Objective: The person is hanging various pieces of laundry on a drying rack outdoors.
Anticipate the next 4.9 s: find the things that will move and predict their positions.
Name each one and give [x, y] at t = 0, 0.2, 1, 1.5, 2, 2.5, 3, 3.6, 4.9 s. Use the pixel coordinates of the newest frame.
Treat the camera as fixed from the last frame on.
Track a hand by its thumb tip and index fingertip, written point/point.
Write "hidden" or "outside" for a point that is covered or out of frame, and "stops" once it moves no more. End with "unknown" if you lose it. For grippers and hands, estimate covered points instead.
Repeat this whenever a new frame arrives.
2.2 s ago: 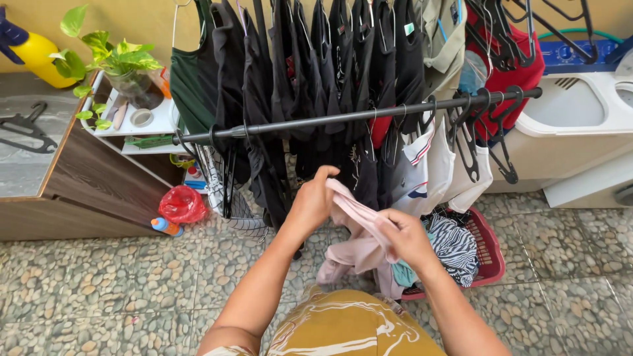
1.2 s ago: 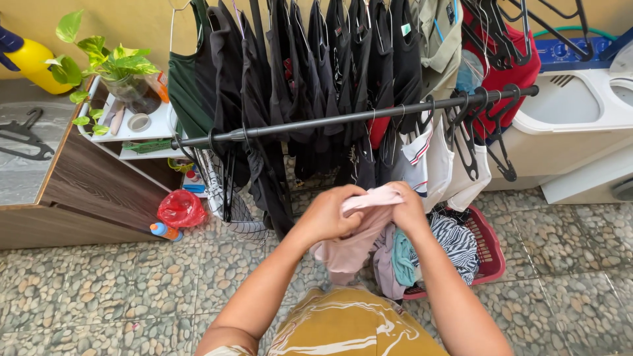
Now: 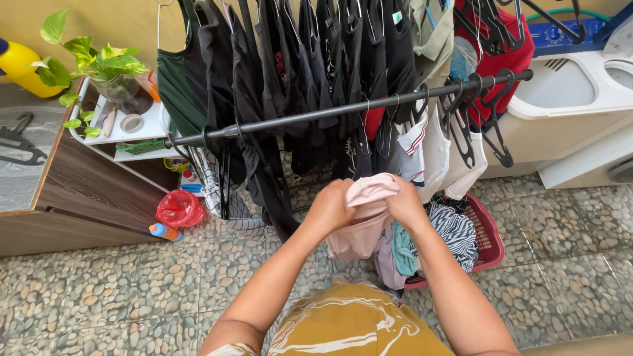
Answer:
pale pink T-shirt: [363, 216] [359, 211] [368, 215] [364, 207] [367, 207] [362, 213] [356, 205] [363, 175] [413, 202]
left hand: [358, 205]/[355, 190] [350, 188]/[354, 181] [373, 211]/[377, 194] [367, 209]/[374, 197] [369, 193]/[375, 180] [349, 195]/[357, 187] [353, 169]/[373, 173] [347, 181]/[347, 173] [315, 174]/[327, 168]
right hand: [384, 190]/[378, 180] [365, 203]/[365, 184] [374, 195]/[374, 183] [370, 196]/[373, 183] [379, 185]/[383, 164] [378, 195]/[362, 174] [401, 175]/[394, 167] [412, 166]/[432, 139] [508, 198]/[518, 195]

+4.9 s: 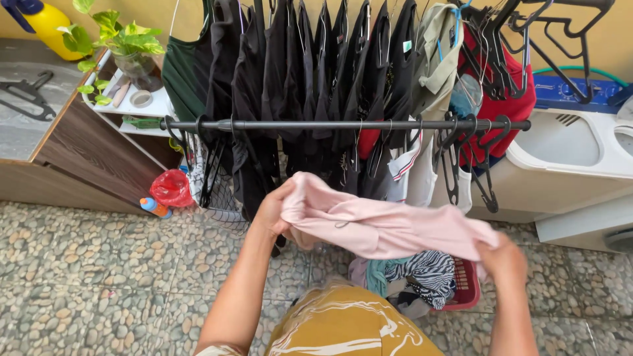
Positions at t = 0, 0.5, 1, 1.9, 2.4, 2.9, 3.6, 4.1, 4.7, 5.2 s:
pale pink T-shirt: [381, 225] [357, 236] [363, 240] [358, 226] [363, 226] [358, 226] [356, 227] stops
left hand: [290, 179]/[305, 175] [372, 228]/[374, 215] [345, 206]/[351, 209] [340, 213]/[339, 207] [358, 214]/[357, 201] [362, 215]/[365, 188] [346, 219]/[344, 183] [359, 219]/[357, 178] [342, 205]/[347, 181] [348, 206]/[341, 179]
right hand: [475, 241]/[487, 241] [374, 209]/[374, 203] [373, 212]/[366, 203] [369, 211]/[363, 199] [368, 201]/[362, 194] [366, 203]/[363, 194] [358, 213]/[350, 199] [366, 209]/[361, 197] [360, 210]/[359, 194] [361, 211]/[353, 189]

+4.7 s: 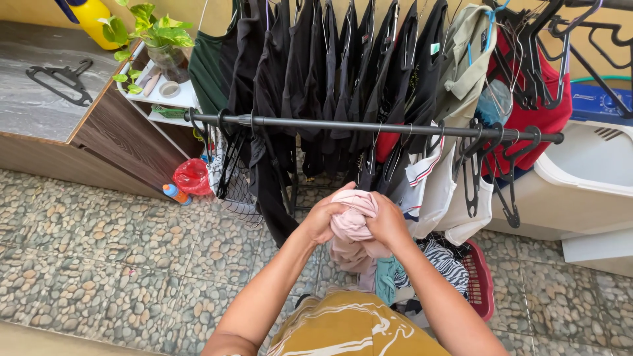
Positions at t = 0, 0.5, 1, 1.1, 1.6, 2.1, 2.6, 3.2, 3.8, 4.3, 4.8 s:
pale pink T-shirt: [354, 225] [357, 228] [362, 229] [361, 229] [349, 223] [366, 198] [327, 216] [350, 230] [326, 237] [332, 231] [343, 231]
left hand: [347, 209]/[354, 184] [352, 210]/[349, 182] [356, 231]/[363, 194] [348, 219]/[348, 180] [344, 200]/[357, 189] [338, 201]/[340, 202] [281, 170]/[312, 166] [310, 216]/[319, 213] [326, 212]/[339, 205] [303, 198]/[321, 192] [347, 226]/[348, 215]
right hand: [365, 215]/[365, 198] [364, 216]/[358, 193] [371, 216]/[368, 198] [373, 219]/[363, 198] [374, 209]/[373, 203] [459, 156]/[451, 137] [367, 221]/[355, 216] [382, 231]/[382, 226] [346, 226]/[346, 216] [351, 222]/[353, 219] [367, 212]/[366, 213]

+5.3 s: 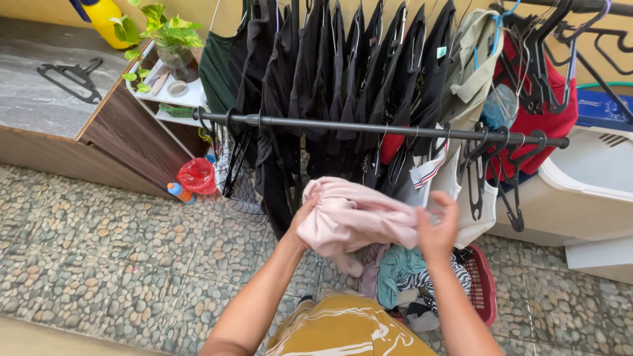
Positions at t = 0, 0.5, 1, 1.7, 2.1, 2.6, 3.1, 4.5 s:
pale pink T-shirt: [351, 218] [331, 218] [346, 236] [392, 220] [377, 233] [356, 226] [355, 231] [447, 272]
left hand: [318, 192]/[340, 193] [303, 183]/[324, 179] [335, 203]/[352, 208] [241, 172]/[273, 175] [250, 185]/[324, 162] [334, 187]/[329, 180] [299, 201]/[305, 190] [440, 238]/[450, 237]
right hand: [418, 208]/[430, 196] [351, 253]/[348, 256] [356, 211]/[364, 192] [554, 211]/[564, 213] [449, 236]/[454, 220] [417, 219]/[406, 210] [432, 207]/[422, 212] [499, 253]/[509, 252]

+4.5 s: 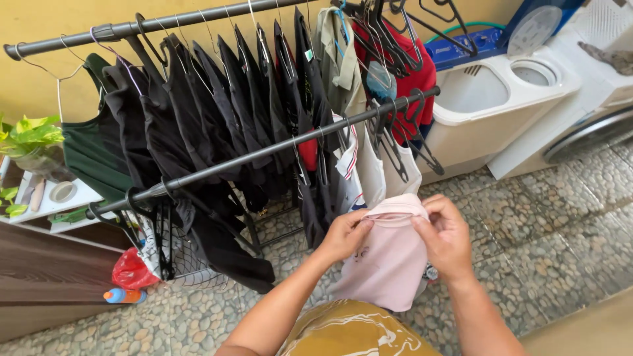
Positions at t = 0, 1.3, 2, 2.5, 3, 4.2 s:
pale pink T-shirt: [388, 252] [388, 178] [363, 149] [367, 154] [391, 169] [427, 242]
thin pale wire hanger: hidden hidden hidden [380, 47] [445, 102] [461, 207]
left hand: [372, 224]/[379, 218] [359, 121]/[358, 136] [360, 105]/[363, 108] [371, 111]/[373, 115] [398, 132]/[404, 139] [403, 204]/[403, 197]
right hand: [414, 217]/[421, 212] [443, 130]/[441, 133] [372, 68]/[380, 47] [396, 66]/[394, 57] [473, 118]/[474, 104] [446, 207]/[456, 208]

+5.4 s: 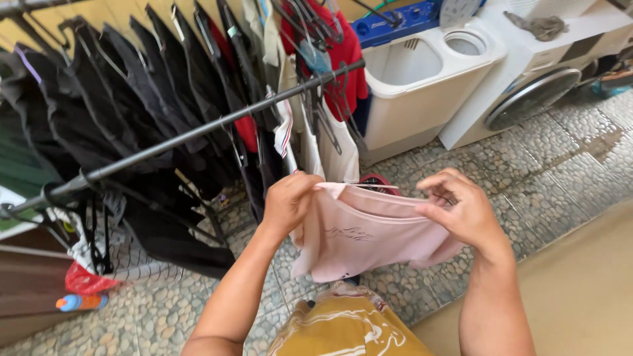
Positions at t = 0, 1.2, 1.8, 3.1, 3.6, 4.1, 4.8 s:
pale pink T-shirt: [374, 235] [550, 106] [436, 87] [360, 7] [379, 25] stops
thin pale wire hanger: [381, 189] outside [437, 37] hidden hidden hidden hidden
left hand: [315, 187]/[319, 181] [452, 117]/[449, 102] [393, 46]/[385, 25] [365, 18]/[337, 1] [387, 34]/[367, 9] [388, 113]/[386, 105] [342, 228]/[339, 228]
right hand: [421, 199]/[427, 185] outside [480, 91]/[469, 86] [378, 21]/[376, 19] [397, 37]/[397, 25] [407, 123]/[403, 118] [375, 202]/[372, 200]

